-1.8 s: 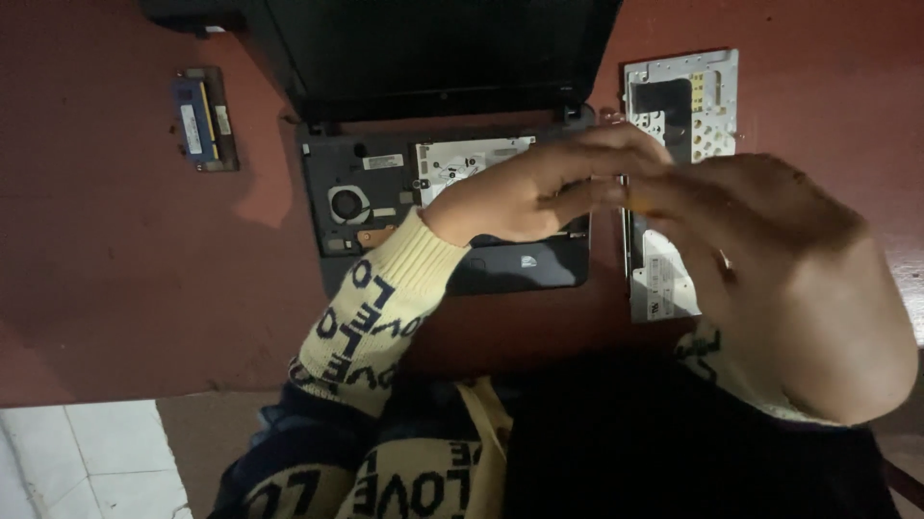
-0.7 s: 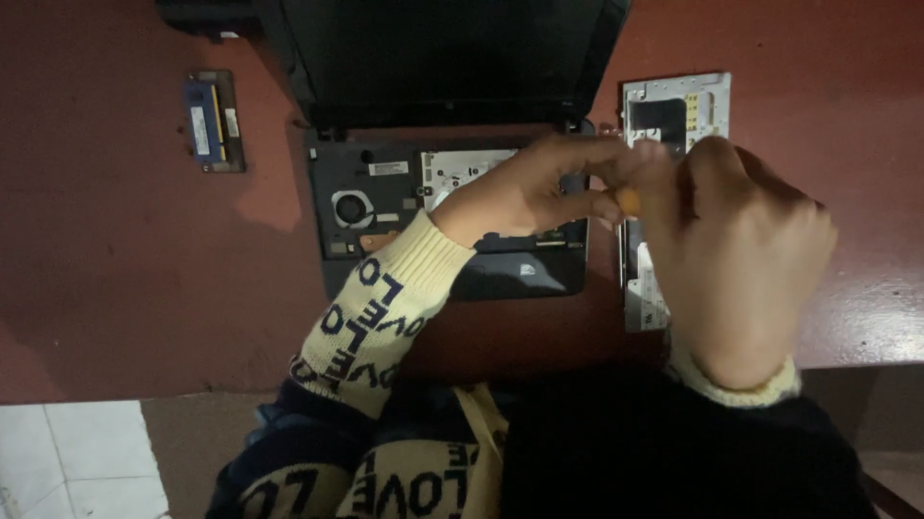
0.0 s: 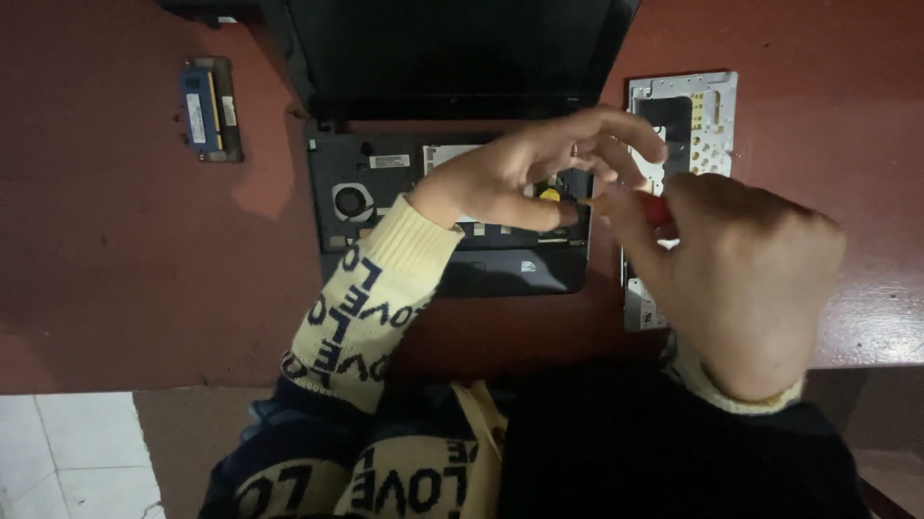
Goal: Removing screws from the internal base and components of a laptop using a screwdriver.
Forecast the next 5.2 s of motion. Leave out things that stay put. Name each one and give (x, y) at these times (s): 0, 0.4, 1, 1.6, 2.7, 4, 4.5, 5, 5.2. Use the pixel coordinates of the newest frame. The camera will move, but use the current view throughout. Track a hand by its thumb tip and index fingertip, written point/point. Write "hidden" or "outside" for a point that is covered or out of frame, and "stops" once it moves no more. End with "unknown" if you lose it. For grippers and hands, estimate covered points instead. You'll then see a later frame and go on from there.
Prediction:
yellow-orange screwdriver with red cap: (632, 208) (632, 199) (606, 202) (622, 194) (584, 197) (561, 178) (563, 174) (595, 177) (574, 174)
left hand: (585, 218)/(658, 154) (625, 208)/(637, 203) (539, 123)/(528, 124) (546, 166)/(534, 134) (556, 163)/(519, 155) (576, 216)/(579, 177) (588, 213)/(604, 199) (581, 204)/(622, 168) (587, 204)/(616, 174)
right hand: (595, 184)/(682, 241) (633, 233)/(642, 163) (600, 187)/(621, 194) (627, 164)/(664, 178) (578, 215)/(599, 173) (582, 138)/(624, 214) (576, 200)/(571, 157) (573, 157)/(623, 186) (579, 136)/(648, 224)

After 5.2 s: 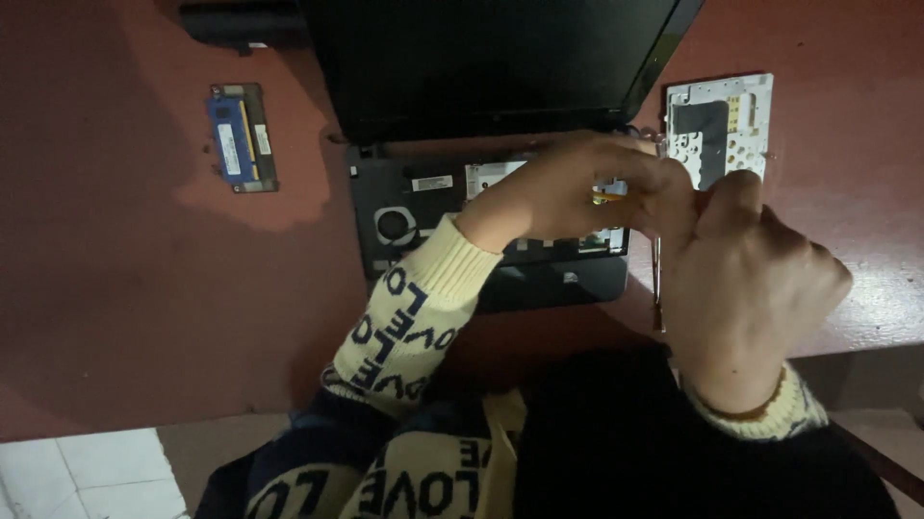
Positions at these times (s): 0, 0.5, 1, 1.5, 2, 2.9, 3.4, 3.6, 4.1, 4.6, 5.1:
yellow-orange screwdriver with red cap: (638, 200) (654, 220) (707, 245) (687, 276) (664, 275) (656, 272) (651, 271) (641, 268) (653, 272) (652, 277) (656, 290)
left hand: (654, 231)/(683, 201) (654, 223)/(684, 227) (595, 159)/(623, 153) (594, 182)/(605, 161) (592, 183)/(603, 161) (648, 286)/(665, 270) (636, 289)/(654, 277) (638, 284)/(673, 271) (636, 272)/(659, 263) (618, 344)/(682, 253) (641, 282)/(669, 266)
right hand: (643, 162)/(715, 248) (674, 240)/(654, 216) (683, 221)/(742, 224) (693, 262)/(733, 274) (655, 267)/(677, 265) (623, 300)/(680, 258) (613, 277)/(702, 287) (660, 321)/(664, 275) (638, 328)/(715, 291) (634, 276)/(710, 294) (690, 317)/(658, 289)

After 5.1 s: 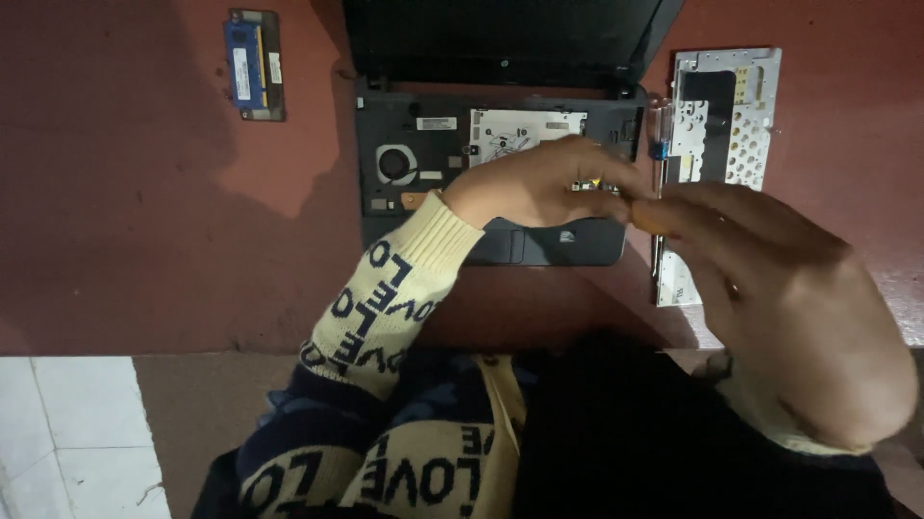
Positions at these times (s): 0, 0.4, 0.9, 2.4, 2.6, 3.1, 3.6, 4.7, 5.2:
yellow-orange screwdriver with red cap: (647, 216) (635, 207) (660, 200) (550, 209) (552, 208) (538, 209) (532, 209) (544, 213) (539, 207)
left hand: (633, 216)/(662, 203) (628, 238)/(653, 200) (493, 222)/(487, 181) (491, 212)/(494, 180) (514, 234)/(535, 182) (527, 206)/(556, 184) (527, 212)/(559, 192) (540, 210)/(560, 206) (545, 202)/(530, 204)
right hand: (679, 237)/(647, 198) (648, 208)/(660, 199) (649, 182)/(696, 177) (553, 242)/(547, 184) (515, 208)/(589, 209) (556, 230)/(545, 200) (546, 239)/(526, 190) (548, 237)/(549, 186) (511, 209)/(548, 183)

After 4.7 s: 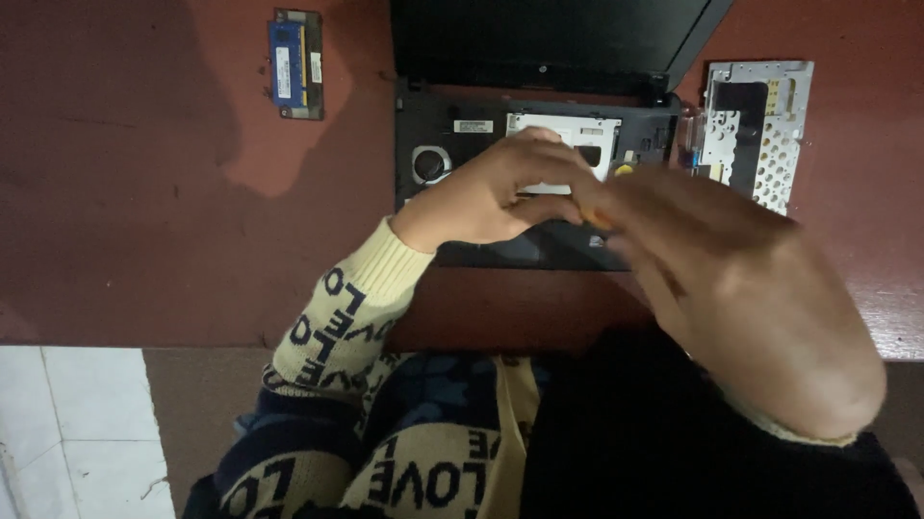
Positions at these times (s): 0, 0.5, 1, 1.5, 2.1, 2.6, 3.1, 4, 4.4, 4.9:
yellow-orange screwdriver with red cap: (593, 215) (585, 209) (591, 209) (512, 188) (515, 204) (541, 214) (534, 210) (437, 195) (454, 179) (450, 171)
left hand: (587, 212)/(605, 209) (590, 204)/(575, 206) (439, 185)/(436, 138) (411, 185)/(409, 141) (409, 186)/(411, 143) (411, 191)/(413, 144) (408, 189)/(413, 143) (414, 198)/(436, 127) (458, 200)/(482, 180) (451, 196)/(449, 169)
right hand: (600, 238)/(605, 189) (558, 210)/(596, 186) (577, 223)/(619, 187) (516, 198)/(545, 181) (520, 217)/(541, 204) (549, 221)/(580, 223) (542, 222)/(576, 221) (444, 239)/(450, 181) (464, 240)/(451, 143) (397, 219)/(495, 174)

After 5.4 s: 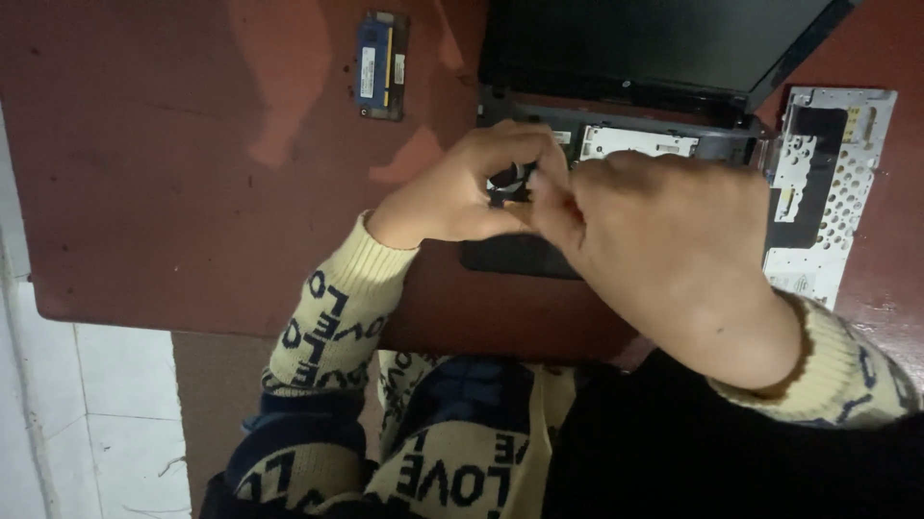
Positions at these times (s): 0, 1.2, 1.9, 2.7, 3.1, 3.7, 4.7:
yellow-orange screwdriver with red cap: (560, 190) (578, 197) (587, 197) (596, 197) (639, 183) (574, 190) hidden
left hand: (567, 214)/(558, 199) (564, 214)/(570, 199) (564, 206)/(595, 194) (473, 169)/(461, 152) (474, 168)/(457, 156) (477, 175)/(455, 160) (462, 261)/(499, 187)
right hand: (520, 181)/(579, 181) (527, 246)/(611, 211) (570, 261)/(539, 183) (589, 224)/(614, 181) (644, 165)/(689, 158) (583, 167)/(609, 163) (461, 249)/(488, 211)

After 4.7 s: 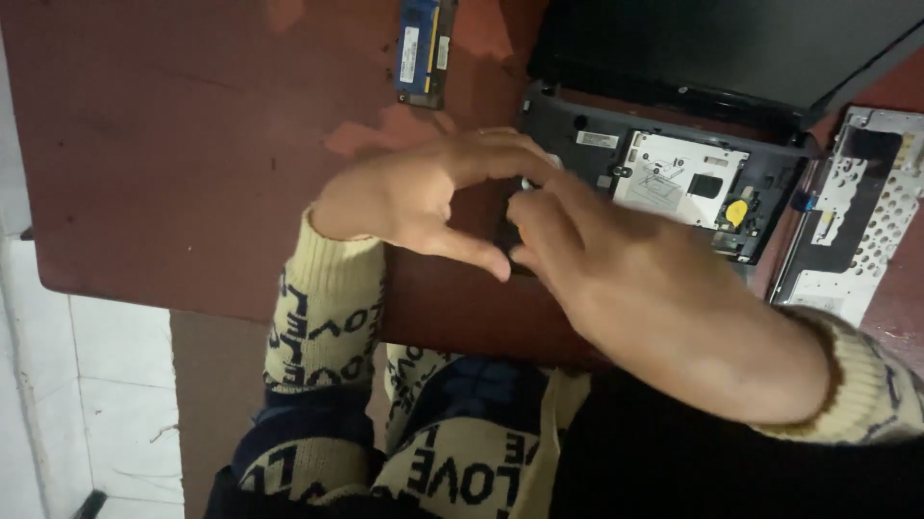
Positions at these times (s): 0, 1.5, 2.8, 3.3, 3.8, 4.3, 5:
yellow-orange screwdriver with red cap: hidden (550, 212) (744, 169) (702, 173) (691, 191) (730, 169) hidden
left hand: (513, 270)/(558, 195) (547, 246)/(554, 210) (550, 175)/(547, 139) (549, 173)/(548, 138) (681, 198)/(671, 186) (695, 184)/(716, 164) (712, 208)/(780, 82)
right hand: (511, 258)/(546, 220) (525, 220)/(598, 237) (753, 161)/(808, 161) (675, 179)/(732, 157) (687, 217)/(710, 139) (664, 155)/(776, 212) (681, 105)/(784, 214)

